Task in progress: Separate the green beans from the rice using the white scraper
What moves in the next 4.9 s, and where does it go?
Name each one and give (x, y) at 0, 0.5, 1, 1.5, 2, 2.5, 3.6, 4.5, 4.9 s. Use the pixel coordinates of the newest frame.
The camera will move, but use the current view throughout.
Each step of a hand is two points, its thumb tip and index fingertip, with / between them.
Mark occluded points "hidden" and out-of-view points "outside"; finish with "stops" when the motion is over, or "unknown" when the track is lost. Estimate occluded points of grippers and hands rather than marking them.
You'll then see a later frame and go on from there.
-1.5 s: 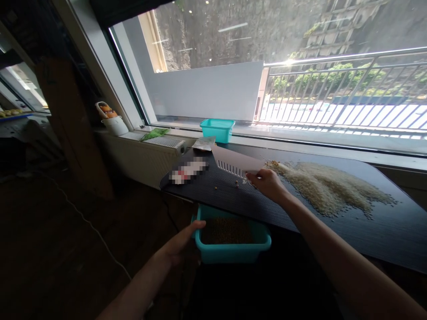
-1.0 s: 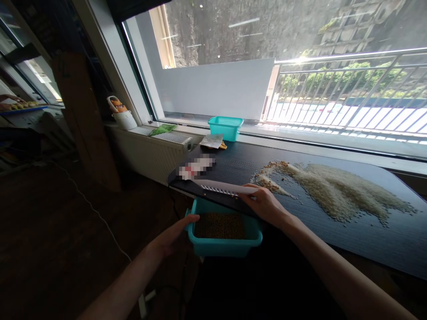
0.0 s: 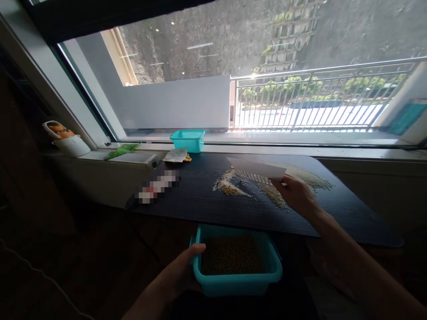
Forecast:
white slotted scraper: (257, 172) (257, 179) (259, 184) (261, 190) (260, 195) (264, 202) (244, 194) (250, 184) (249, 186)
teal plastic tub with green beans: (236, 260) (241, 261) (241, 260) (241, 260) (238, 258) (237, 258) (209, 249) (221, 252) (218, 250)
left hand: (202, 243)/(212, 247) (208, 242)/(217, 246) (208, 242)/(218, 245) (208, 242)/(217, 246) (207, 242)/(216, 245) (205, 241)/(216, 243) (181, 240)/(191, 244) (192, 239)/(201, 241) (189, 239)/(198, 240)
right hand: (272, 180)/(269, 182) (274, 189)/(270, 189) (275, 195)/(273, 195) (279, 203)/(276, 203) (276, 209)/(273, 206) (283, 216)/(279, 215) (258, 211)/(256, 212) (261, 201)/(259, 203) (260, 205)/(260, 208)

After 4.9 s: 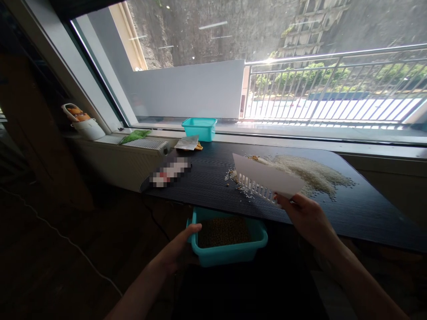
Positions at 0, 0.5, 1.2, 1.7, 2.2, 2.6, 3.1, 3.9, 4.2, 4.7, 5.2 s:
white slotted scraper: (265, 178) (263, 180) (222, 192) (284, 176) (270, 174) (265, 173) (252, 181) (223, 193) (247, 203) (271, 186) (271, 181)
teal plastic tub with green beans: (228, 236) (228, 237) (218, 233) (226, 237) (233, 241) (233, 239) (226, 236) (206, 230) (221, 236) (233, 243) (233, 241)
left hand: (201, 224)/(209, 226) (202, 223)/(210, 227) (192, 223)/(200, 228) (197, 225)/(206, 230) (204, 227)/(212, 231) (204, 226)/(212, 230) (199, 223)/(208, 228) (179, 221)/(190, 227) (192, 225)/(203, 230) (203, 229)/(214, 233) (203, 227)/(212, 231)
right hand: (276, 198)/(275, 200) (275, 199)/(273, 200) (238, 198)/(234, 200) (293, 195)/(290, 195) (281, 192)/(277, 192) (276, 192)/(273, 192) (266, 195)/(262, 196) (241, 198)/(239, 201) (264, 215)/(260, 214) (276, 207)/(272, 203) (278, 199)/(274, 196)

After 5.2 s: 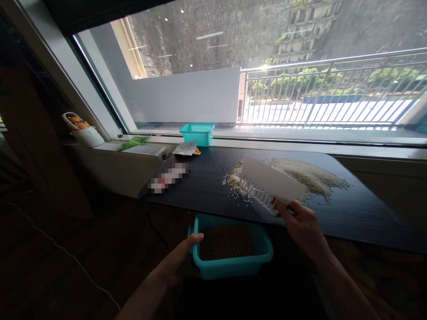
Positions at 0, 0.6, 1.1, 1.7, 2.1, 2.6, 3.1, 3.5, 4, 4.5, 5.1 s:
white slotted scraper: (267, 184) (262, 184) (264, 187) (243, 194) (239, 202) (278, 181) (260, 179) (257, 177) (259, 183) (243, 182) (245, 182)
teal plastic tub with green beans: (232, 246) (229, 244) (228, 244) (228, 243) (218, 242) (227, 245) (230, 246) (230, 245) (230, 245) (223, 241) (212, 239)
left hand: (201, 232)/(210, 236) (199, 230)/(209, 233) (199, 230)/(208, 233) (199, 230)/(209, 235) (192, 231)/(200, 236) (199, 231)/(207, 234) (202, 231)/(209, 234) (201, 231)/(210, 235) (201, 230)/(209, 233) (195, 229)/(204, 233) (185, 230)/(193, 234)
right hand: (275, 202)/(271, 200) (270, 201)/(265, 200) (272, 206)/(268, 207) (254, 213)/(249, 212) (250, 224)/(245, 225) (285, 201)/(281, 202) (270, 195)/(265, 192) (267, 195)/(262, 192) (270, 200)/(265, 198) (255, 199)/(250, 197) (259, 197)/(255, 194)

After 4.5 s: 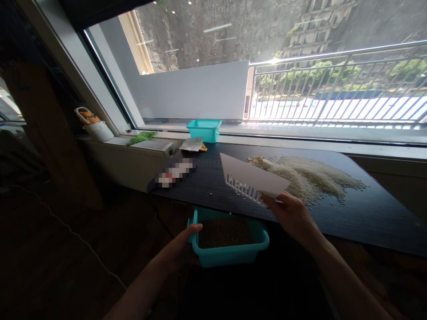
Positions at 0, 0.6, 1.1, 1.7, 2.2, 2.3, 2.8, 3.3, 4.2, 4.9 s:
white slotted scraper: (251, 180) (252, 180) (261, 176) (261, 180) (242, 181) (235, 183) (224, 210) (271, 172) (255, 172) (251, 180)
teal plastic tub with green beans: (229, 237) (218, 234) (235, 241) (233, 239) (228, 237) (226, 236) (212, 233) (234, 242) (231, 240) (228, 238)
left hand: (201, 224)/(210, 228) (191, 224)/(199, 229) (206, 226)/(215, 232) (205, 225)/(214, 230) (200, 223)/(209, 229) (198, 223)/(207, 229) (186, 223)/(196, 228) (205, 228)/(214, 232) (202, 226)/(210, 229) (200, 225)/(209, 229)
right hand: (263, 197)/(257, 195) (268, 195)/(263, 192) (273, 191)/(269, 192) (271, 194)/(268, 196) (257, 196)/(253, 195) (251, 197)/(246, 195) (245, 215)/(239, 217) (282, 190)/(279, 191) (269, 187)/(265, 190) (265, 194)/(261, 195)

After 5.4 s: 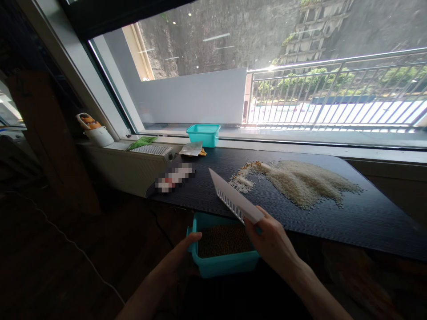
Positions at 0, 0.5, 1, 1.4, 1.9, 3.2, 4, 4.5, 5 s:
white slotted scraper: (233, 197) (247, 180) (290, 175) (280, 170) (258, 169) (238, 180) (242, 188) (240, 176) (232, 171)
teal plastic tub with green beans: (225, 246) (228, 246) (232, 248) (233, 249) (237, 247) (254, 253) (239, 246) (218, 242) (231, 245)
left hand: (201, 232)/(211, 237) (202, 231)/(209, 236) (205, 231)/(213, 235) (206, 231)/(212, 235) (207, 230)/(213, 233) (220, 230)/(229, 239) (211, 226)/(220, 235) (190, 220)/(199, 227) (202, 224)/(211, 231)
right hand: (247, 216)/(239, 214) (262, 200)/(252, 191) (299, 193)/(294, 194) (289, 184)/(284, 183) (272, 182)/(267, 184) (249, 178)/(244, 179) (254, 185)/(248, 186) (250, 181)/(248, 180) (242, 179)/(241, 180)

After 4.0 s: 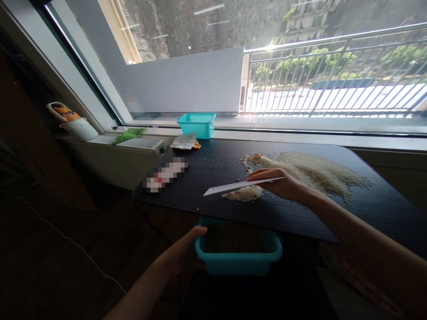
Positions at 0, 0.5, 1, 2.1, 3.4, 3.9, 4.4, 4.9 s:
white slotted scraper: (240, 186) (238, 171) (229, 166) (292, 194) (309, 208) (275, 210) (314, 192) (278, 191)
teal plastic tub with green beans: (238, 246) (216, 243) (229, 246) (247, 253) stops
left hand: (207, 227)/(217, 234) (184, 222)/(195, 227) (197, 226)/(208, 231) (214, 238)/(223, 239) stops
right hand: (255, 182)/(247, 183) (249, 177)/(246, 175) (240, 176)/(239, 176) (314, 214)/(311, 216) (324, 234)/(317, 227) (289, 236)/(280, 227) (320, 215)/(315, 212) (289, 212)/(283, 207)

